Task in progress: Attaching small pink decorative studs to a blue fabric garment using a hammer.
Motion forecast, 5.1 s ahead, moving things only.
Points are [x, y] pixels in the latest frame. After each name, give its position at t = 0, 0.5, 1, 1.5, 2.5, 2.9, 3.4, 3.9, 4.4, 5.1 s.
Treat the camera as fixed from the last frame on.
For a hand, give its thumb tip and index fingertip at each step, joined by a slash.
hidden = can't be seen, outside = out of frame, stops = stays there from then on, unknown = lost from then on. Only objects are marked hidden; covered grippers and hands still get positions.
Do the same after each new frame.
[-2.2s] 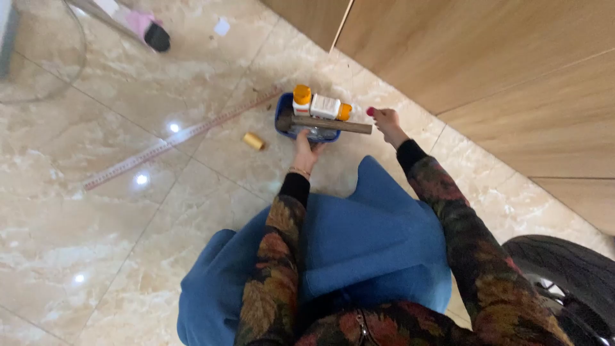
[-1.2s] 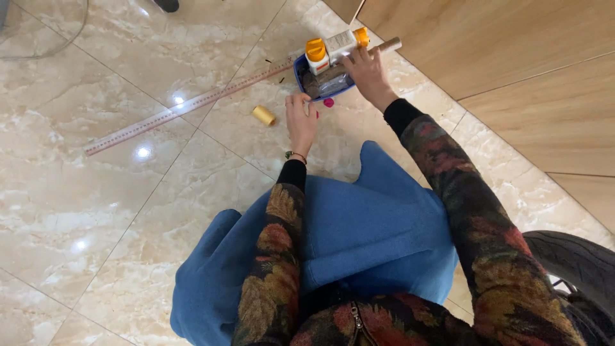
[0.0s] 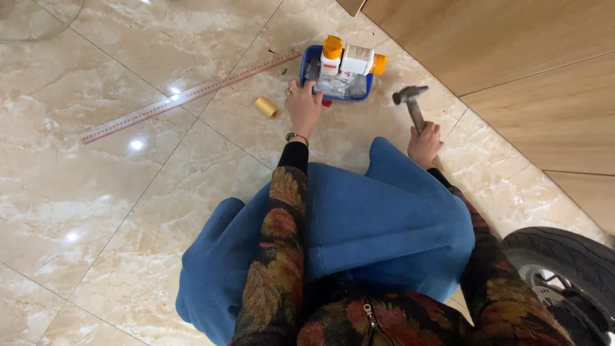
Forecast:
blue plastic box: [336, 79] [336, 80] [322, 68] stops
hammer with wooden handle: [415, 111] [388, 104] stops
clear zip bag of small parts: [334, 85] [333, 82] [322, 66] [326, 65] [308, 91] [306, 70] [317, 53] [315, 61] [312, 73] [282, 113]
left hand: [324, 94]/[315, 85] [313, 72]/[313, 73] [310, 79]/[306, 67] [310, 79]/[306, 56] [297, 103]/[299, 106] [321, 85]/[316, 93] [298, 66]/[295, 52] [303, 70]/[304, 60] [302, 85]/[303, 76] [276, 113]/[276, 114]
right hand: [411, 127]/[424, 124] [374, 91]/[377, 70] [329, 53]/[337, 60] [344, 43]/[338, 45] [316, 87]/[321, 86] [317, 79]/[303, 58] [321, 62]/[315, 47] [319, 70]/[314, 54] [314, 78]/[315, 71] [329, 123]/[329, 120]

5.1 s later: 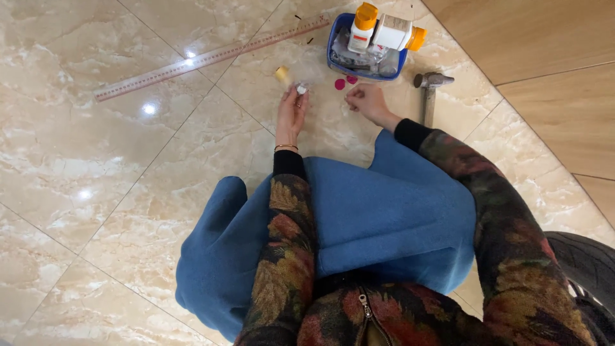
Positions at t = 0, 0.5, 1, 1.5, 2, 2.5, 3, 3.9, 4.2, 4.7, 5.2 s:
clear zip bag of small parts: [299, 85] [301, 88] [308, 91] [317, 89] [331, 58] [339, 59] [341, 63] [345, 66] [347, 74] [343, 84] [311, 90]
left hand: [292, 85]/[293, 85] [294, 88]/[294, 85] [302, 91]/[303, 87] [310, 88]/[313, 84] [319, 67]/[324, 59] [336, 68]/[339, 63] [336, 68]/[339, 64] [340, 69]/[342, 64] [338, 74]/[337, 80] [333, 85]/[336, 87] [305, 82]/[306, 84]
right hand: [348, 100]/[348, 96] [357, 97]/[351, 93] [360, 94]/[355, 85] [354, 100]/[355, 97] [347, 61]/[349, 56] [342, 62]/[347, 56] [349, 67]/[350, 61] [348, 71]/[351, 69] [347, 77]/[349, 75] [346, 88]/[349, 87] [363, 95]/[364, 95]

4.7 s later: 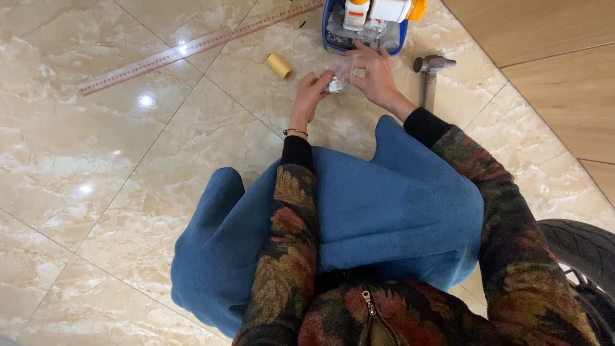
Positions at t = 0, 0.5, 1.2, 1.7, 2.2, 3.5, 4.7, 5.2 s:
clear zip bag of small parts: [339, 74] [306, 80] [334, 64] [344, 54] [350, 57] [353, 55] [350, 43] [351, 44]
left hand: [329, 75]/[332, 77] [300, 72]/[300, 74] [327, 81]/[328, 67] [322, 69]/[326, 62] [328, 64]/[328, 55] [336, 62]/[334, 55] [325, 51]/[326, 46] [335, 51]/[341, 49]
right hand: [343, 78]/[345, 77] [360, 85]/[362, 85] [356, 66]/[350, 57] [369, 58]/[357, 51] [358, 66]/[348, 65] [350, 68]/[348, 54] [356, 59]/[352, 32] [353, 62]/[350, 40]

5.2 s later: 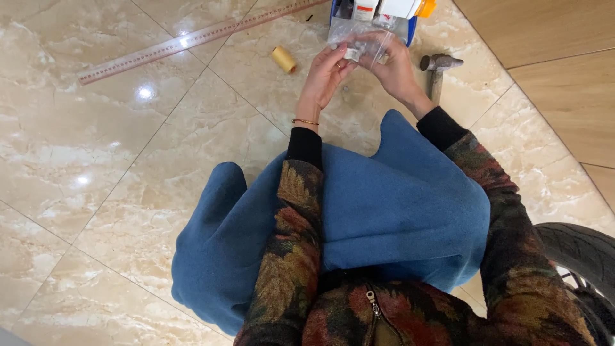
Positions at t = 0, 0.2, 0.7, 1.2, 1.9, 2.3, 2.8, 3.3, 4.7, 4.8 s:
clear zip bag of small parts: [358, 42] [359, 42] [356, 43] [356, 45] [350, 47] [344, 49] [344, 49] [322, 52] [356, 46] [354, 45]
left hand: [342, 48]/[348, 47] [341, 51]/[345, 48] [339, 51]/[344, 45] [348, 57]/[349, 50] [345, 56]/[345, 47] [346, 57]/[349, 52] [349, 58]/[351, 55] [319, 59]/[322, 54] [351, 25]/[340, 29] [350, 26]/[338, 33]
right hand: [360, 61]/[358, 38] [360, 62]/[359, 40] [358, 60]/[356, 41] [357, 60]/[360, 50] [356, 59]/[359, 53] [355, 61]/[356, 51] [363, 57]/[362, 55] [359, 96]/[360, 95] [362, 20]/[373, 23] [360, 23]/[373, 26]

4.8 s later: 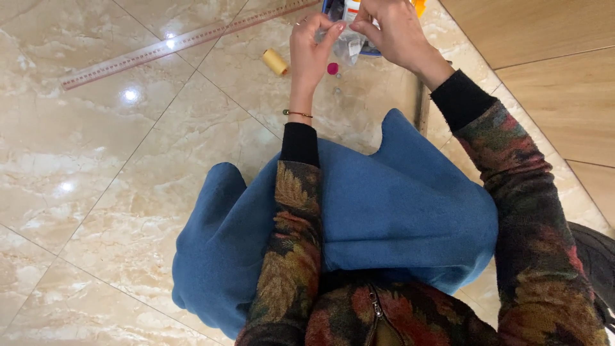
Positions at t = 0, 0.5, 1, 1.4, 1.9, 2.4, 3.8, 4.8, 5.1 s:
white bottle with orange cap: [415, 7] [415, 7] [415, 7] [415, 7] [415, 7] outside [364, 11] outside outside
clear zip bag of small parts: [349, 44] [351, 42] [354, 35] [360, 25] stops
left hand: [344, 26]/[333, 34] [341, 41]/[338, 42] [350, 39]/[348, 42] [358, 45]/[360, 43] [369, 59]/[363, 45] [365, 57]/[367, 35] [371, 35]/outside [338, 50]/[309, 45] [333, 52]/[324, 46]
right hand: [354, 24]/[367, 26] [367, 32]/[371, 31] [364, 35]/[366, 33] [372, 38]/[376, 33] [388, 11]/outside [407, 17]/outside [364, 37]/[358, 2] [389, 23]/outside [348, 12]/outside

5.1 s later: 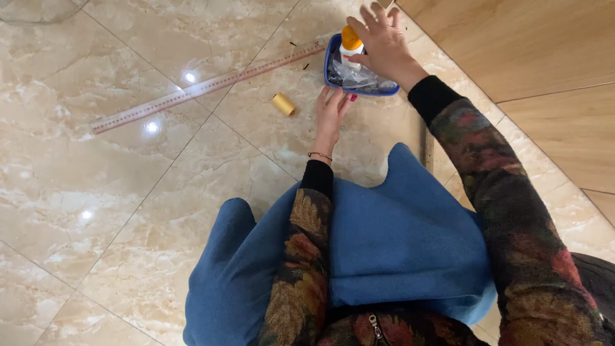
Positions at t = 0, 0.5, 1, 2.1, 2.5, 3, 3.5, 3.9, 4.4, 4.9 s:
white bottle with red-striped label: [350, 54] [353, 53] [344, 96] [331, 95] [342, 107] [343, 118] [347, 108] [354, 105] [356, 106] [365, 105]
orange bottle cap: [351, 37] [362, 37] [355, 72] [372, 128] hidden hidden hidden hidden [376, 131] [376, 131]
bunch of brass snap parts: hidden hidden hidden hidden hidden hidden [332, 110] [331, 106] [329, 101] [336, 97]
left hand: [339, 92]/[330, 86] [348, 93]/[343, 77] [351, 109]/[355, 94] [345, 111]/[337, 81] [351, 118]/[344, 81] [330, 90]/[350, 94] [327, 92]/[339, 94] [325, 89]/[337, 89] [318, 86]/[332, 85] [322, 81]/[336, 89]
right hand: [352, 57]/[349, 17] [344, 73]/[345, 45] [348, 83]/[349, 69] [374, 141]/[369, 113] [334, 129]/[338, 96] [359, 114]/[345, 104] [367, 109]/[347, 94] [366, 117]/[356, 93] [357, 115]/[361, 93] [363, 113]/[376, 95]

